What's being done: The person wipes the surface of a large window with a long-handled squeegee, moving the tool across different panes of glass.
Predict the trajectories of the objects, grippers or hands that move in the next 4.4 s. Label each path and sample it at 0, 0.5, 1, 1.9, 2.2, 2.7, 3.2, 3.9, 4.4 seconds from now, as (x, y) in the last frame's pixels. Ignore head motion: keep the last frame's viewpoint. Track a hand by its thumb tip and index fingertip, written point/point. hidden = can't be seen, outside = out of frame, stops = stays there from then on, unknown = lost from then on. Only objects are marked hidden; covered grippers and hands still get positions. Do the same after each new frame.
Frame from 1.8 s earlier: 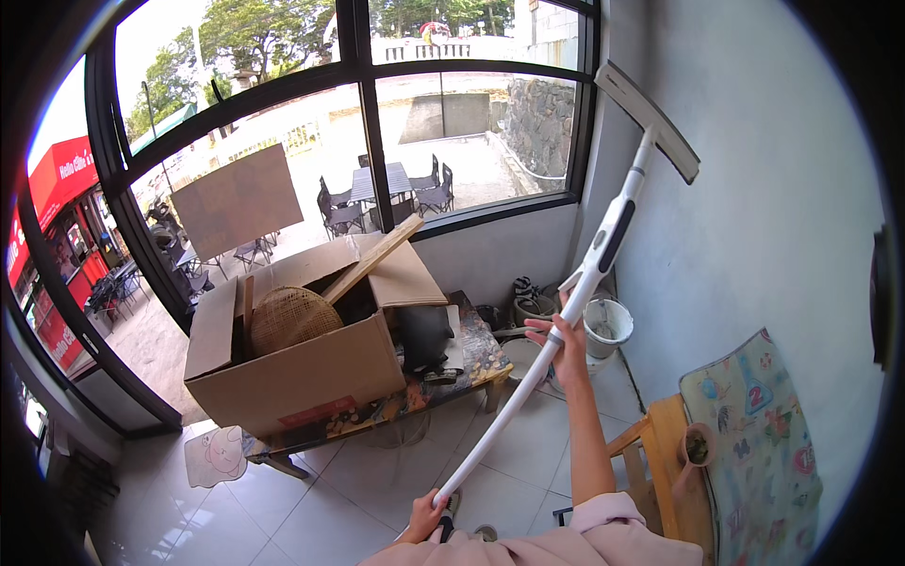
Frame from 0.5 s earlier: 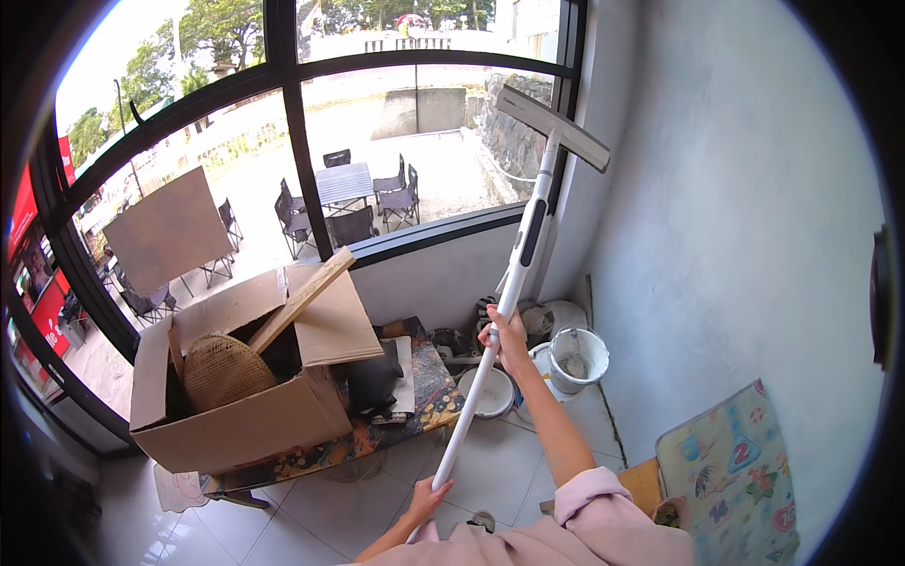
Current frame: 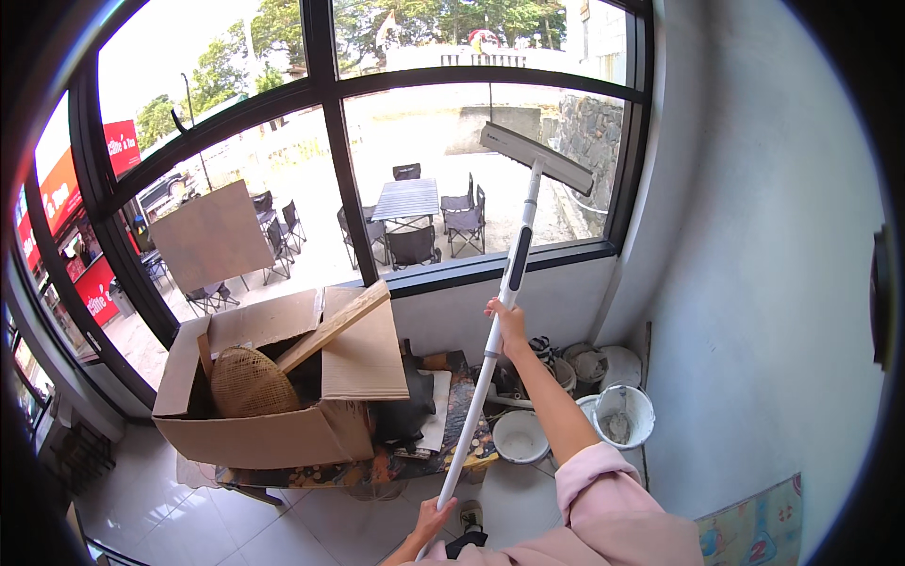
white long-handled squeegee: (505, 303) (486, 277) (503, 275) (566, 276) (578, 257) (484, 272) (437, 287) (439, 267) (437, 315)
left hand: (455, 498)/(450, 510) (453, 464)/(449, 471) (462, 461)/(458, 468) (499, 462)/(489, 470) (510, 425)/(502, 434) (471, 444)/(466, 451) (464, 463)/(462, 476) (455, 443)/(458, 456) (447, 483)/(451, 496)
right hand: (491, 300)/(492, 302) (473, 277)/(472, 285) (489, 281)/(489, 283) (552, 281)/(549, 285) (565, 259)/(565, 267) (470, 278)/(475, 280) (426, 300)/(435, 301) (431, 286)/(451, 265) (429, 357)/(449, 330)

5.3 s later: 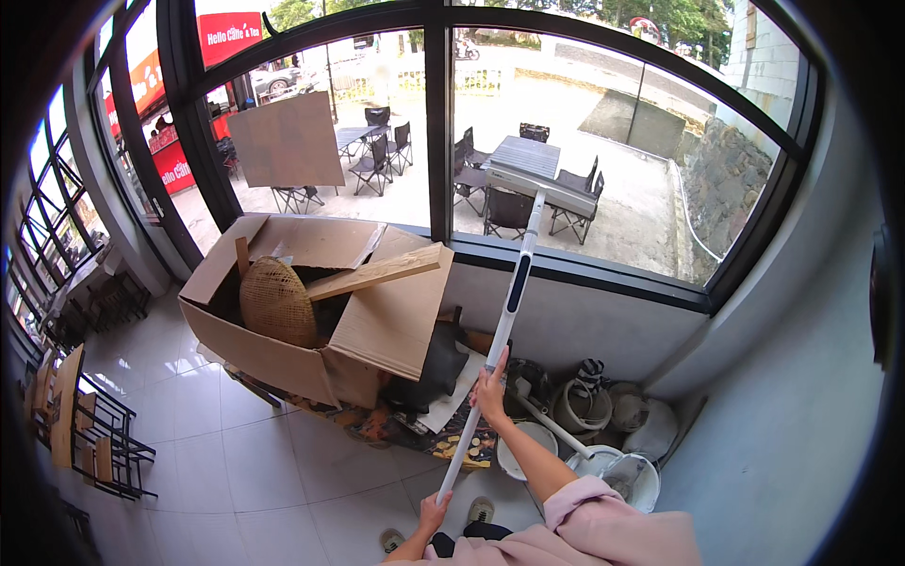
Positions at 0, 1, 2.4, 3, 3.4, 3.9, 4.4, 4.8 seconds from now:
white long-handled squeegee: (505, 327) (524, 254) (506, 235) (499, 238) (498, 237) (535, 246) (605, 249) (641, 256)
left hand: (451, 493)/(445, 502) (477, 442)/(473, 449) (473, 432)/(472, 440) (462, 440)/(460, 440) (462, 444)/(461, 444) (477, 447)/(473, 445) (520, 438)/(514, 439) (546, 437)/(540, 435)
right hand: (481, 374)/(508, 353) (503, 301)/(534, 276) (487, 283)/(517, 256) (479, 248)/(487, 250) (481, 240)/(491, 240) (520, 247)/(526, 249) (593, 246)/(596, 250) (632, 252)/(634, 256)

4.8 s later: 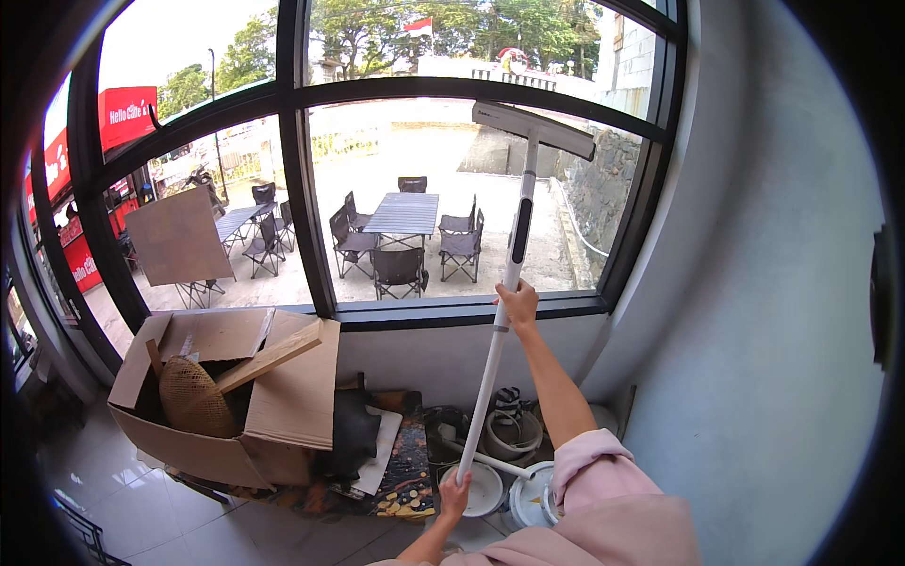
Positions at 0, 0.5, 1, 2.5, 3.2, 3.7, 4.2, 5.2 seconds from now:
white long-handled squeegee: (509, 284) (559, 282) (488, 313) (385, 283) (367, 339) (348, 285) (365, 364) (409, 321)
left hand: (470, 471)/(465, 471) (500, 460)/(492, 462) (463, 497)/(458, 497) (405, 463)/(406, 469) (384, 526)/(386, 530) (367, 492)/(368, 494) (374, 545)/(378, 550) (410, 512)/(410, 517)
right hand: (497, 284)/(501, 286) (548, 279)/(551, 287) (476, 318)/(498, 304) (372, 298)/(382, 300) (356, 360)/(366, 362) (340, 296)/(353, 298) (356, 377)/(368, 381) (397, 336)/(409, 339)

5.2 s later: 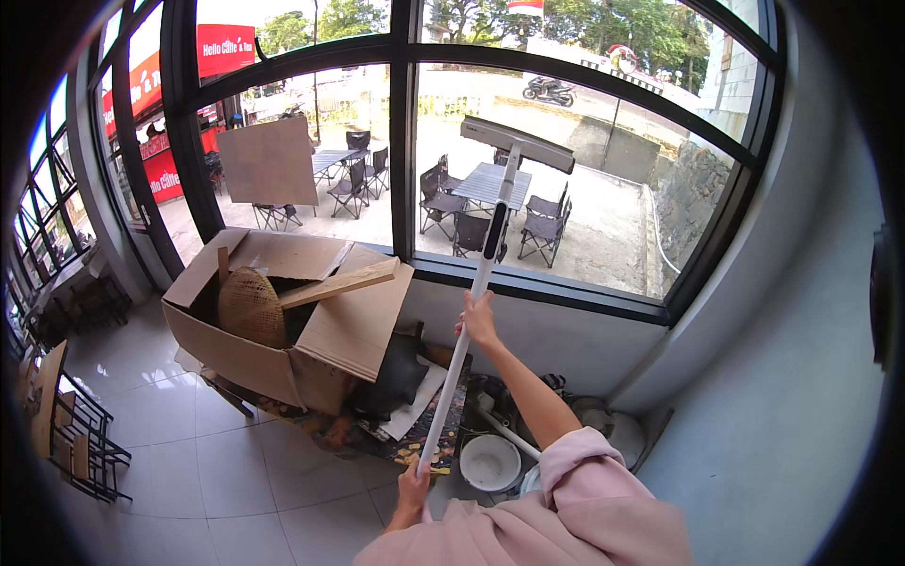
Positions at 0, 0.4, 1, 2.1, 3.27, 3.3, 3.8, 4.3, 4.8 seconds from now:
white long-handled squeegee: (481, 279) (516, 236) (485, 306) (433, 282) (456, 272) (452, 273) (440, 322) (436, 354) (442, 322)
left hand: (428, 462)/(425, 468) (454, 428)/(450, 434) (432, 482)/(428, 487) (396, 466)/(397, 473) (412, 453)/(411, 455) (410, 454)/(409, 455) (405, 473)/(405, 477) (396, 505)/(394, 508) (392, 488)/(390, 492)
right hand: (466, 290)/(477, 296) (503, 245)/(511, 251) (471, 320)/(480, 325) (419, 294)/(432, 297) (444, 279)/(454, 285) (440, 280)/(451, 287) (424, 333)/(436, 336) (422, 364)/(433, 369) (429, 332)/(438, 340)

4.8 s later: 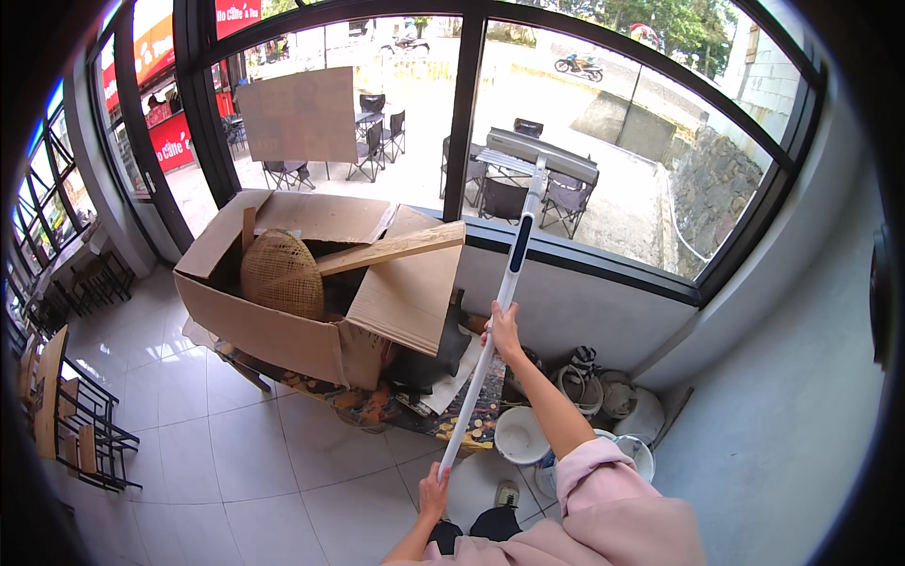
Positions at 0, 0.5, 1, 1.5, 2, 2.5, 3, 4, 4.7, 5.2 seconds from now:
white long-handled squeegee: (506, 290) (497, 282) (485, 324) (590, 298) (638, 289) (677, 294) (688, 279) (694, 284) (666, 304) (702, 258)
left hand: (448, 468)/(443, 472) (448, 458)/(443, 463) (437, 487)/(432, 494) (493, 468)/(484, 472) (542, 453)/(531, 456) (582, 439)/(571, 442) (598, 427)/(586, 430) (611, 432)/(600, 433) (603, 450)/(590, 457) (632, 406)/(619, 414)
right hand: (495, 301)/(500, 309) (485, 292)/(491, 298) (475, 332)/(480, 339) (581, 302)/(584, 302) (628, 292)/(627, 295) (669, 293)/(665, 301) (683, 276)/(680, 279) (678, 319)/(673, 323) (656, 342)/(652, 344) (687, 295)/(684, 301)

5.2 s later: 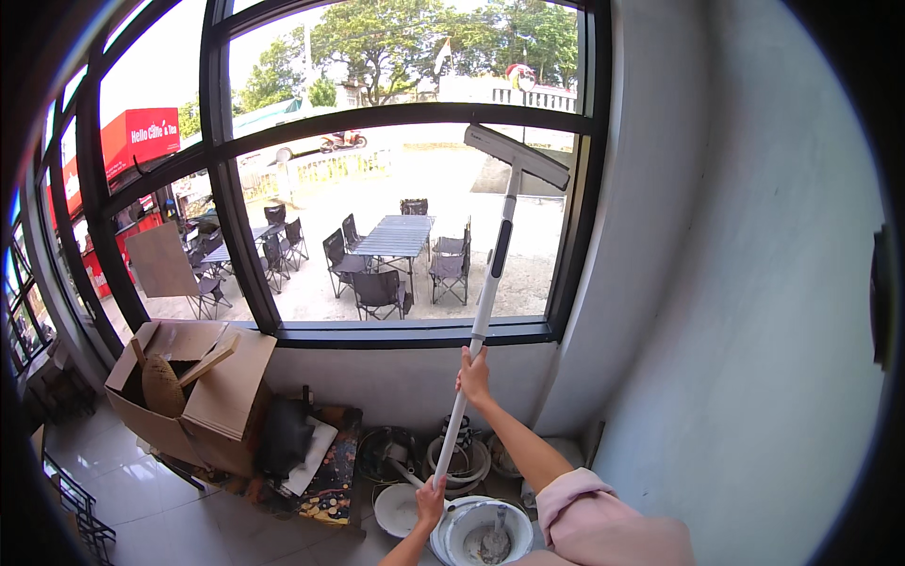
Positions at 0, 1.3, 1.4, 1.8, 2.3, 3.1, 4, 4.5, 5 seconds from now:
white long-handled squeegee: (488, 296) (400, 334) (393, 331) (355, 299) (331, 361) (297, 339) (260, 327) (263, 382) (254, 383)
left hand: (443, 477)/(440, 485) (400, 504)/(404, 510) (398, 501)/(402, 506) (376, 474)/(383, 481) (355, 526)/(360, 531) (329, 501)/(338, 507) (256, 487)/(265, 494) (251, 535)/(259, 543) (251, 545)/(262, 561)
right hand: (464, 347)/(470, 353) (383, 389)/(400, 383) (378, 387)/(395, 381) (347, 354)/(366, 350) (321, 412)/(335, 412) (291, 387)/(309, 384) (245, 372)/(261, 374) (249, 422)/(261, 429) (250, 422)/(263, 429)

